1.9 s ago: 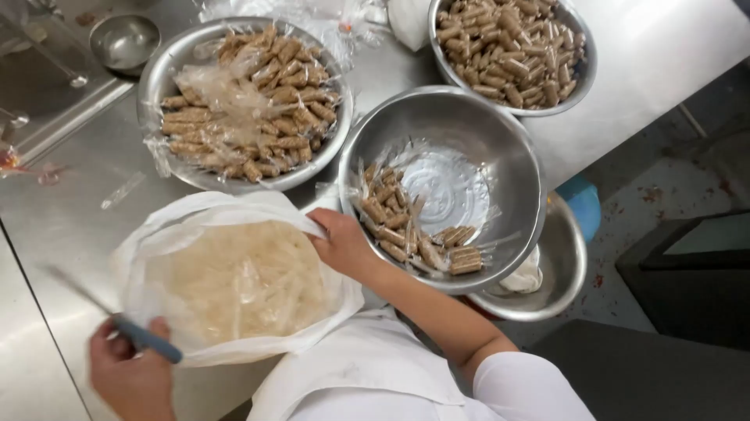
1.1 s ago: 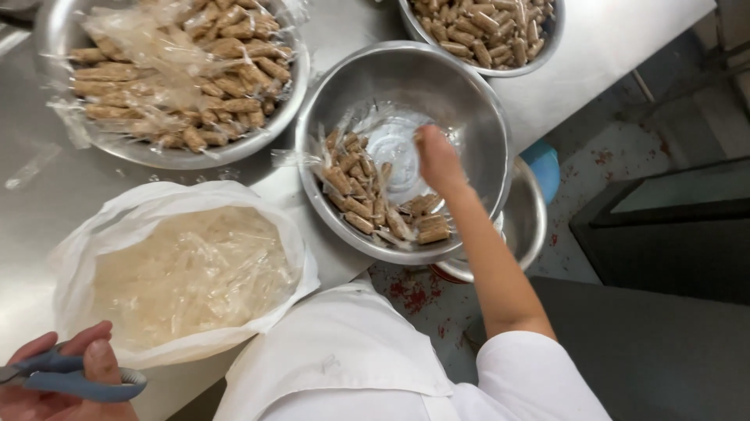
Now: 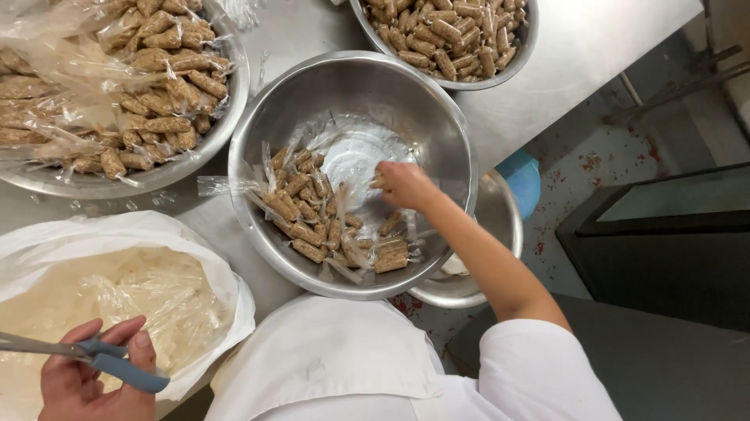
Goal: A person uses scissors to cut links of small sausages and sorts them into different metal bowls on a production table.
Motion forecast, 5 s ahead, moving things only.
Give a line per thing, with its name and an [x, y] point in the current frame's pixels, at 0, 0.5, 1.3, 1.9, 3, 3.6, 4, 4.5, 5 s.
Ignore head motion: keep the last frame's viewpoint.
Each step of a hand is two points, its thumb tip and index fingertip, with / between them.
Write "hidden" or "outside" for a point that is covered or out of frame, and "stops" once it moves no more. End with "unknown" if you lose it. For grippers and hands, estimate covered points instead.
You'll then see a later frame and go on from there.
blue-handled scissors: [84, 352] [106, 351] [104, 385] [119, 416] outside outside outside outside outside
bunch of small sausages: [382, 182] [389, 191] [275, 199] [137, 296] [126, 279] [135, 299] [127, 311] [102, 344] [113, 341]
left hand: [142, 333]/[96, 325] [152, 339]/[113, 329] [140, 384]/[94, 366] outside outside outside outside outside outside
right hand: [385, 191]/[381, 180] [397, 197]/[388, 187] [287, 209]/[275, 193] [114, 318]/[122, 295] [138, 278]/[107, 262] [145, 292]/[117, 280] [130, 297]/[106, 293] [110, 324]/[73, 328] [134, 324]/[81, 331]

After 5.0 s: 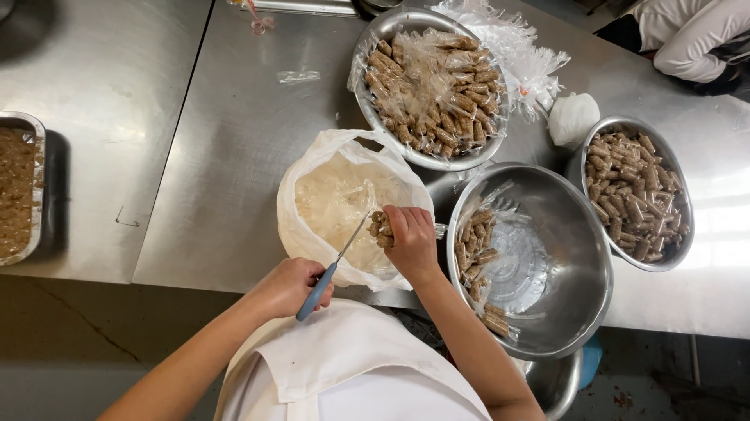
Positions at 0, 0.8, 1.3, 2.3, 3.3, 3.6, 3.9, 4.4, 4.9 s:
blue-handled scissors: [333, 267] [386, 277] [379, 271] [376, 278] [360, 274] [339, 273] [336, 269] [394, 255] [421, 240]
bunch of small sausages: [383, 228] [439, 198] [431, 201] [433, 202] [413, 214] [416, 222] [635, 202] hidden hidden
bunch of small sausages: hidden hidden hidden hidden hidden hidden hidden [478, 219] [538, 206]
left hand: [328, 298]/[326, 297] [395, 296]/[392, 312] [387, 289]/[385, 306] [384, 300]/[385, 310] [367, 295]/[371, 308] [347, 287]/[344, 310] [341, 282]/[342, 296] [402, 272]/[401, 282] [431, 255]/[429, 264]
right hand: [394, 229]/[385, 210] [438, 192]/[439, 179] [428, 195]/[427, 184] [436, 190]/[435, 190] [411, 206]/[412, 202] [415, 209]/[416, 210] [673, 203]/[639, 189] [471, 216]/[474, 226] [532, 209]/[536, 213]

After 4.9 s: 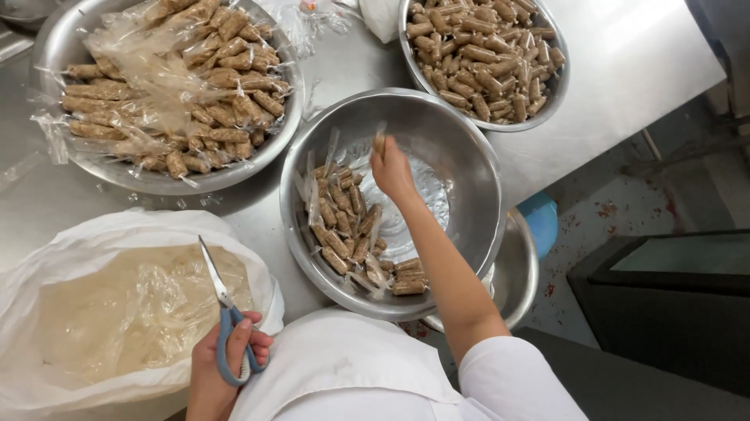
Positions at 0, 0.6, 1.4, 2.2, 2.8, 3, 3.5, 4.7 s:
blue-handled scissors: [227, 308] [235, 302] [231, 305] [238, 312] [168, 406] [148, 416] outside outside
bunch of small sausages: [380, 145] [338, 196] [388, 199] [353, 211] [234, 268] [196, 299] [178, 316] [190, 311]
left hand: [247, 319]/[261, 320] [254, 310]/[264, 314] [252, 314]/[261, 314] [257, 321]/[267, 323] outside outside outside outside
right hand: [375, 153]/[383, 154] [331, 207]/[339, 202] [385, 214]/[397, 209] [347, 235]/[347, 213] [237, 300]/[227, 274] [211, 325]/[185, 283] [199, 331]/[180, 306] [216, 318]/[198, 304]

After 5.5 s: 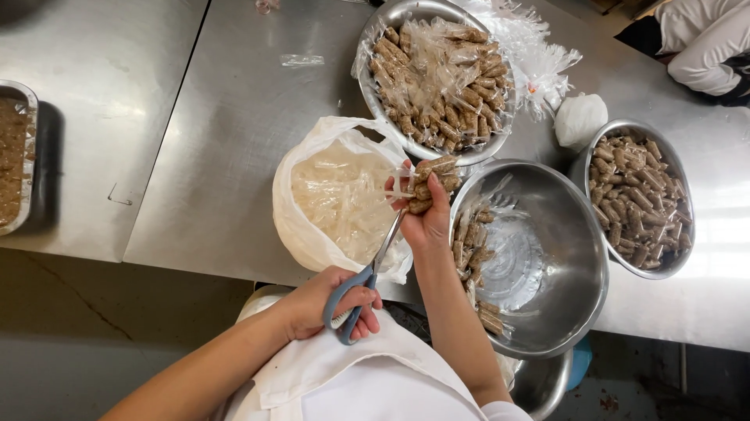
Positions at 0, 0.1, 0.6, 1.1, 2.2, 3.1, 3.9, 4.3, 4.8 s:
blue-handled scissors: [370, 270] [370, 267] [362, 268] [367, 267] [354, 258] [351, 247] hidden hidden [435, 225]
bunch of small sausages: [431, 185] [428, 188] [430, 195] [424, 203] [406, 209] [568, 210] hidden hidden hidden
left hand: [377, 293]/[375, 310] [378, 291]/[378, 305] [372, 288]/[373, 300] [373, 294]/[373, 306] [358, 284]/[362, 292] [356, 262]/[357, 274] unknown
right hand: [429, 177]/[424, 166] [428, 178]/[423, 169] [424, 186]/[423, 177] [412, 194]/[417, 184] [393, 207]/[404, 196] [588, 209]/[580, 202] [653, 164]/[672, 169] [649, 168]/[654, 170] [491, 240]/[496, 252]

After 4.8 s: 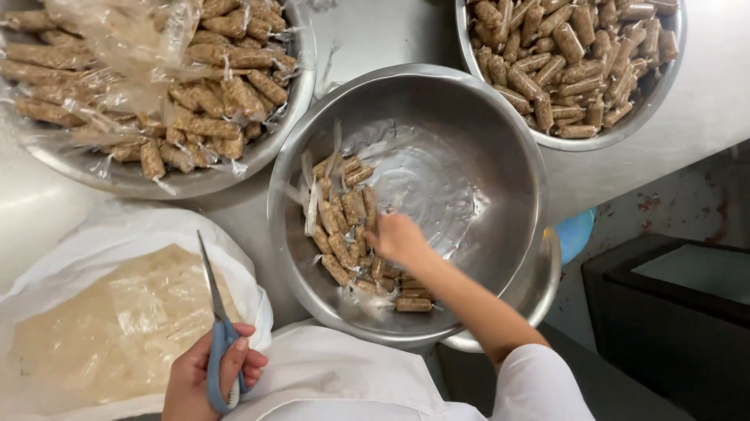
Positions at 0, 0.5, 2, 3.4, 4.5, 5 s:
blue-handled scissors: [223, 325] [193, 390] outside outside outside outside
bunch of small sausages: [371, 235] [325, 219] [371, 277] [348, 218] [149, 367] [184, 321]
left hand: [245, 338]/[253, 334] [215, 410]/[228, 400] outside outside outside outside
right hand: [371, 224]/[385, 234] [318, 232]/[332, 223] [378, 278]/[370, 277] [330, 241]/[349, 213] [149, 405]/[141, 357] [188, 345]/[179, 304]

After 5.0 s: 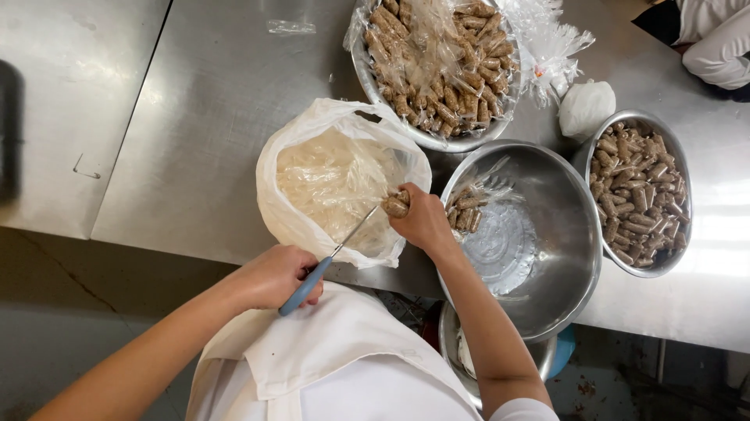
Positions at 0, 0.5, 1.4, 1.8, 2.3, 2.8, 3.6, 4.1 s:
blue-handled scissors: [327, 261] [329, 254] [322, 245] [329, 249] [316, 247] [377, 271] [366, 254] [357, 262]
bunch of small sausages: [396, 203] [387, 202] [397, 206] [391, 210] [386, 209] [423, 169] [425, 184] [437, 190]
left hand: [323, 291]/[316, 293] [321, 287]/[317, 287] [318, 279]/[318, 282] [325, 283]/[325, 279] [315, 273]/[317, 277] [379, 297]/[380, 316] [377, 276]/[376, 290] [366, 283]/[365, 296]
right hand: [391, 219]/[396, 192] [392, 211]/[392, 188] [398, 223]/[396, 198] [390, 224]/[388, 199] [384, 221]/[383, 198] [424, 159]/[418, 155] [433, 170]/[428, 166] [442, 176]/[437, 173]

